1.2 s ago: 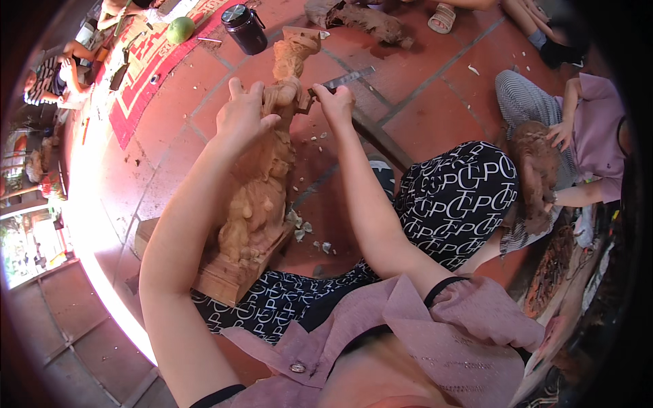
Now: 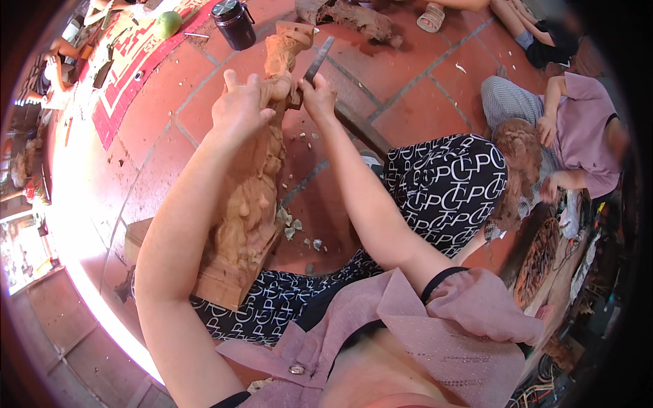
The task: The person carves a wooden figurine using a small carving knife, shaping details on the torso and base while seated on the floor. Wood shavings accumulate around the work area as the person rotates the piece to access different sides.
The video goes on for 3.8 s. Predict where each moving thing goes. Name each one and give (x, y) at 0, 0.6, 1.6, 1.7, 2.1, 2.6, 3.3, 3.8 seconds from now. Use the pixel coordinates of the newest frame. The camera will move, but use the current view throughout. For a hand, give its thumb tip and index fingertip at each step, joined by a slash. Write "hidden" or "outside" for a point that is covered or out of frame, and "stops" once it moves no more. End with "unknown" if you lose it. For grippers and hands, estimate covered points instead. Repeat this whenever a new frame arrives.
carved wooden figurine: (253, 182) (255, 178) (254, 178) (255, 178) (255, 177) (255, 177) (267, 191) (235, 174)
flat metal carving knife: (317, 61) (316, 73) (331, 75) (329, 73) (320, 60) (345, 112) (317, 135) (308, 142)
left hand: (267, 114)/(252, 87) (270, 114)/(255, 86) (269, 114)/(254, 84) (269, 115)/(255, 84) (267, 114)/(253, 81) (268, 113)/(254, 81) (333, 87)/(322, 68) (311, 149)/(310, 146)
right hand: (300, 81)/(303, 81) (300, 88)/(303, 90) (305, 84)/(308, 90) (303, 85)/(305, 89) (301, 78)/(305, 80) (324, 94)/(325, 99) (308, 124)/(317, 118) (306, 133)/(312, 117)

